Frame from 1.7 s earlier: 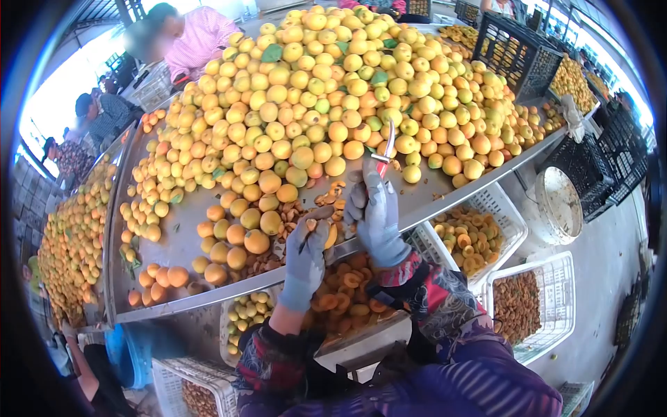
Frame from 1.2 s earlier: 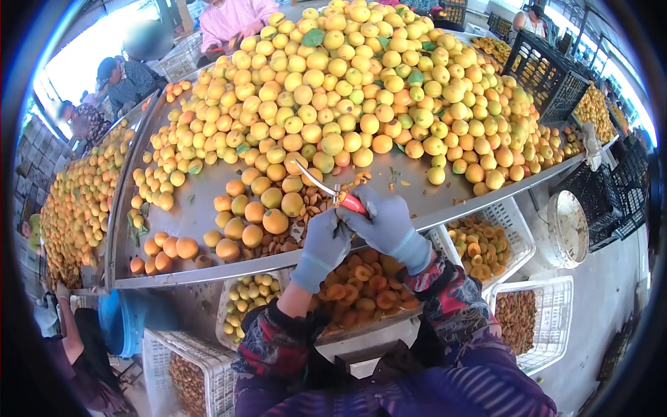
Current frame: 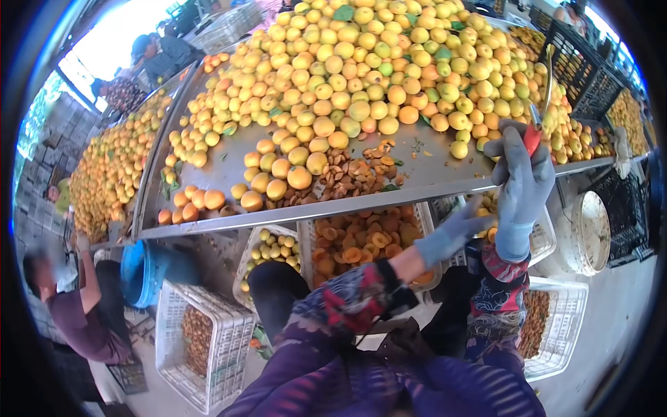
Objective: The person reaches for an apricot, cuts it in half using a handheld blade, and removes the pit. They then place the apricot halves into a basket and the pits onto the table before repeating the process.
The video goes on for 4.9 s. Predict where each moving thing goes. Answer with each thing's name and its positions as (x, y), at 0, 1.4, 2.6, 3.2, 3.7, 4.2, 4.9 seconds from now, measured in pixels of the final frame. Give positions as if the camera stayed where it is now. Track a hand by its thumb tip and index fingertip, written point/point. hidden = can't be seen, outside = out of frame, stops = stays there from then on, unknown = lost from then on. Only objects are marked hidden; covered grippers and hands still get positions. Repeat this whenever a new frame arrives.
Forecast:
red-handled curved knife: (538, 117) (422, 134) (278, 137) (210, 173) (196, 172) (198, 173) (193, 176)
left hand: (485, 215)/(488, 206) (291, 144)/(275, 123) (269, 129)/(287, 124) (196, 162)/(212, 157) (186, 164)/(201, 158) stops
right hand: (511, 132)/(504, 125) (414, 143)/(414, 149) (291, 149)/(295, 144) (201, 146)/(205, 138) (185, 142)/(188, 135) (217, 148)/(219, 141) (181, 167)/(182, 159)

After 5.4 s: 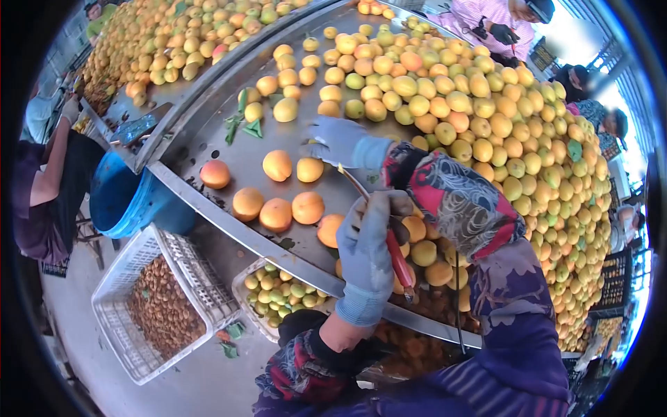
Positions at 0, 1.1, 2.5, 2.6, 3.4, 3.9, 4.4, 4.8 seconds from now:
red-handled curved knife: (388, 229) (395, 207) (369, 206) (372, 207) (300, 201) (310, 202) (299, 203) (460, 265)
red-blushed apricot: (215, 173) (215, 173) (210, 182) (207, 181) (183, 155) stops
large orange apricot: (277, 165) (277, 165) (236, 172) (234, 167) (212, 151) (199, 134) stops
large orange apricot: (248, 203) (248, 203) (237, 196) (229, 193) (194, 169) stops
large orange apricot: (276, 214) (276, 214) (267, 206) (258, 200) (213, 179) stops
large orange apricot: (307, 207) (307, 207) (291, 202) (280, 199) (236, 177) (225, 157) (211, 147) (211, 147)
left hand: (380, 195)/(405, 200) (407, 214)/(422, 214) (389, 223)/(409, 220) (389, 222)/(405, 220) (323, 211)/(338, 209) (333, 212)/(346, 207) (323, 216)/(337, 208) (464, 278)/(449, 278)
right hand: (306, 151)/(308, 139) (354, 185)/(347, 161) (284, 222)/(265, 153) (273, 218)/(256, 151) (222, 192)/(213, 132) (227, 157)/(222, 130) (226, 135)/(230, 131) (284, 217)/(282, 194)

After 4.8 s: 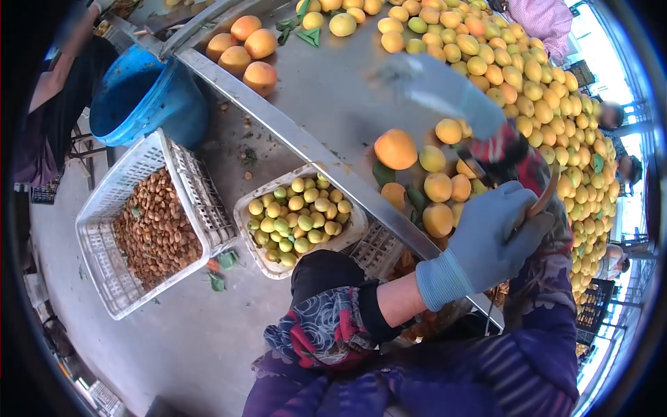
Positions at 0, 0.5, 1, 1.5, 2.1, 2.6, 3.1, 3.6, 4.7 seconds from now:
red-handled curved knife: (541, 201) (505, 159) (450, 127) (480, 153) (485, 152) (490, 164) (495, 174) (498, 179) (487, 168)
extra-large orange apricot: (395, 149) (337, 97) (282, 57) stops
left hand: (540, 216)/(530, 212) (517, 180)/(513, 182) (482, 146)/(488, 138) (504, 153)/(497, 151) (500, 150)/(499, 147) (502, 146)/(499, 144) (507, 150)/(501, 148) (509, 152)/(503, 152) (497, 135)/(491, 135)
right hand: (338, 127)/(334, 104) (322, 96)/(325, 70) (295, 57)/(301, 34) (460, 49)/(475, 35) (488, 84)/(498, 74) (491, 155)/(501, 142) (526, 98)/(537, 96) (523, 109)/(532, 102) (502, 137)/(499, 126)

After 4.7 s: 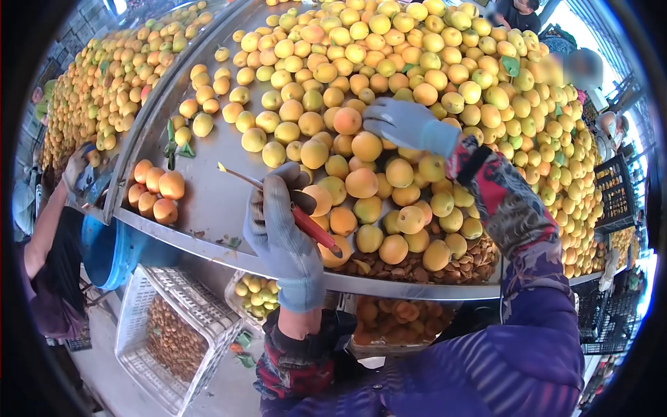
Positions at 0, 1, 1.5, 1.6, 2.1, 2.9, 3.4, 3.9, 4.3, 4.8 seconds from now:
red-handled curved knife: (292, 208) (292, 220) (375, 217) (398, 223) (565, 245) (576, 262) (574, 255) (585, 271) (587, 284) (586, 283)
handful of yellow-green apricots: hidden hidden hidden hidden hidden (521, 145) (539, 167) (557, 194) (543, 250) hidden
left hand: (271, 180)/(290, 171) (266, 188)/(291, 175) (357, 198)/(385, 181) (386, 206)/(408, 187) (530, 224)/(531, 196) (522, 163)/(523, 146) (524, 146)/(524, 140) (567, 182)/(562, 180) (547, 260)/(542, 244) (525, 258)/(525, 249)
right hand: (371, 127)/(370, 115) (328, 160)/(332, 139) (394, 257)/(403, 208) (413, 256)/(422, 210) (556, 256)/(544, 250) (573, 272)/(561, 266) (570, 265)/(562, 260) (580, 278)/(570, 268) (580, 291)/(573, 283) (578, 289)/(571, 279)

